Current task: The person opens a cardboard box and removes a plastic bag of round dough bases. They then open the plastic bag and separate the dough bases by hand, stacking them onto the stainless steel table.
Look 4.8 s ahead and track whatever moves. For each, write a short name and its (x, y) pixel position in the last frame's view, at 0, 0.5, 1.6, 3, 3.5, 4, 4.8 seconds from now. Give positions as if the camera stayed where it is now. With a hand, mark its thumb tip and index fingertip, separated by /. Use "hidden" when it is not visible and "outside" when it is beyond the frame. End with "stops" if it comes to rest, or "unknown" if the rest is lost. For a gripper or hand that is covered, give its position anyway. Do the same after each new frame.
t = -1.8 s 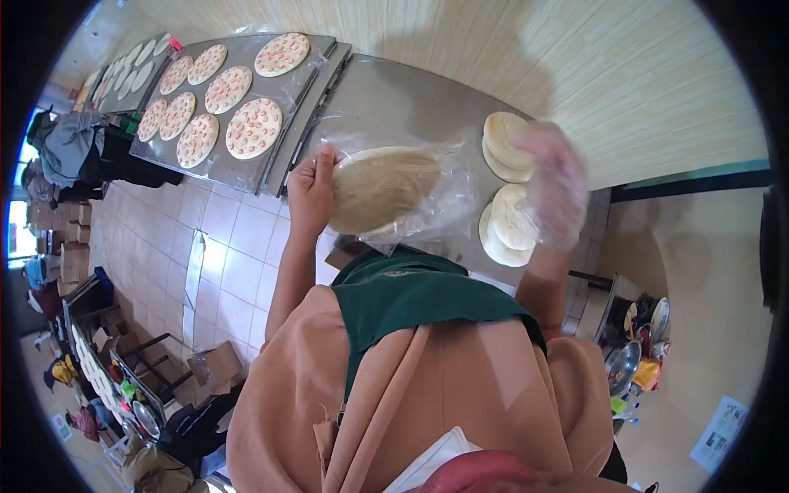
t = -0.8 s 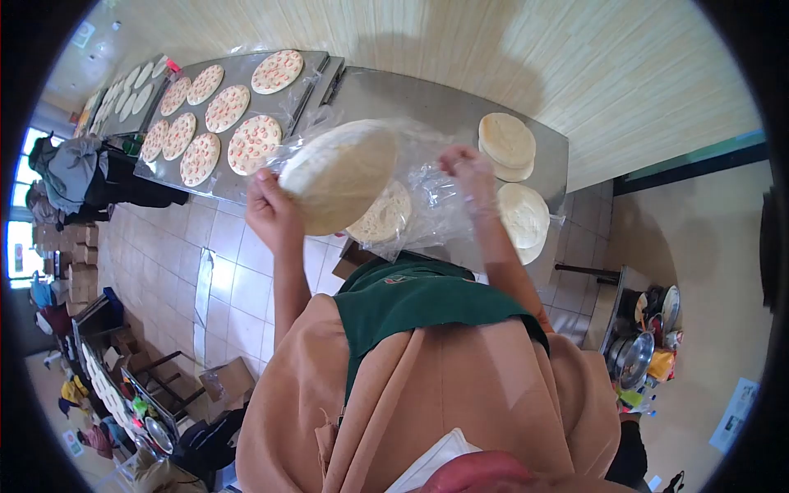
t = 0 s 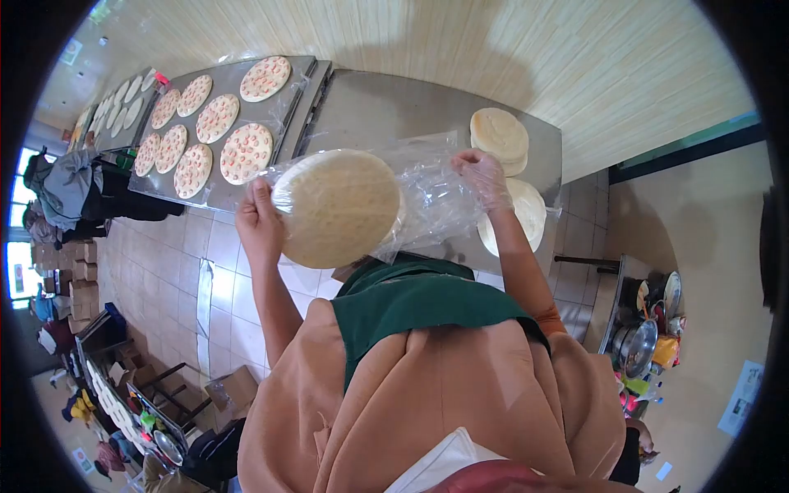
round dough base: (335, 208) (337, 201) (333, 212) (414, 231) (557, 177) (516, 205) (515, 227)
clear plastic bag: (366, 200) (375, 194) (370, 197) (416, 219) (406, 157) (372, 166) (348, 163)
left hand: (258, 182)/(275, 197) (264, 175)/(282, 192) (262, 185)/(279, 202) (344, 187)/(365, 195) (316, 165)/(338, 171) (292, 176)/(310, 177) (276, 183)/(293, 180)
right hand: (454, 159)/(455, 160) (473, 179)/(470, 174) (454, 175)/(438, 164) (458, 227)/(445, 209) (565, 195)/(573, 184) (533, 219)/(540, 233) (529, 243)/(540, 246)

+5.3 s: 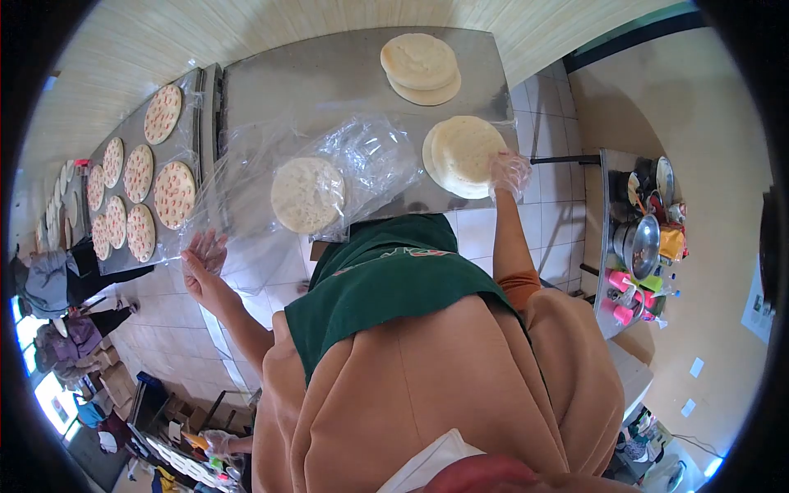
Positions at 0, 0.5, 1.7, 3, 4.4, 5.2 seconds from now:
clear plastic bag: (244, 191) (244, 189) (233, 247) (233, 242) (327, 200) (338, 174)
round dough base: (307, 195) (307, 195) (307, 195) (307, 195) hidden (401, 91)
clear plastic bag: (341, 179) (341, 179) (341, 179) (341, 179) hidden (393, 104)
left hand: (184, 253)/(200, 234) (183, 250)/(198, 233) (182, 251)/(199, 232) (183, 242)/(200, 224) (247, 201)/(266, 199) (312, 184)/(297, 172)
right hand: (493, 157)/(504, 154) (498, 152)/(500, 150) (494, 148)/(501, 150) (516, 149)/(514, 150) (343, 175)/(348, 157) (470, 94)/(470, 73)

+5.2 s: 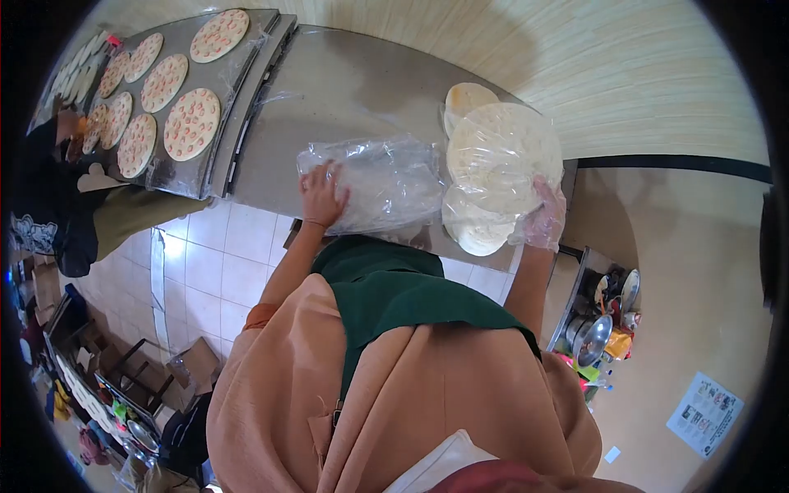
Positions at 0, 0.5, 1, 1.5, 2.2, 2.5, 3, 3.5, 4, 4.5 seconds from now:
clear plastic bag: (372, 185) (321, 171) hidden hidden hidden hidden hidden hidden hidden hidden
round dough base: (504, 158) (402, 200) (349, 188) (349, 189) (352, 186) (352, 186) (351, 188) (346, 190) (344, 193) (446, 182)
clear plastic bag: (509, 173) (410, 212) (363, 188) (371, 186) (378, 187) (381, 184) (369, 184) stops
left hand: (345, 183)/(336, 165) (350, 176)/(367, 181) (339, 186)/(324, 157) (353, 189)/(344, 165) (416, 199)/(406, 188) (389, 181)/(384, 182) (318, 190)/(306, 185) (330, 177)/(316, 158) (314, 173)/(299, 157) (341, 187)/(319, 161)
right hand: (540, 181)/(540, 160) (433, 169)/(431, 156) (369, 153)/(374, 148) (379, 167)/(368, 155) (420, 196)/(427, 200) (446, 191)/(447, 189) (376, 182)/(383, 163) (366, 200)/(371, 175) (354, 185)/(360, 173) (468, 189)/(475, 181)

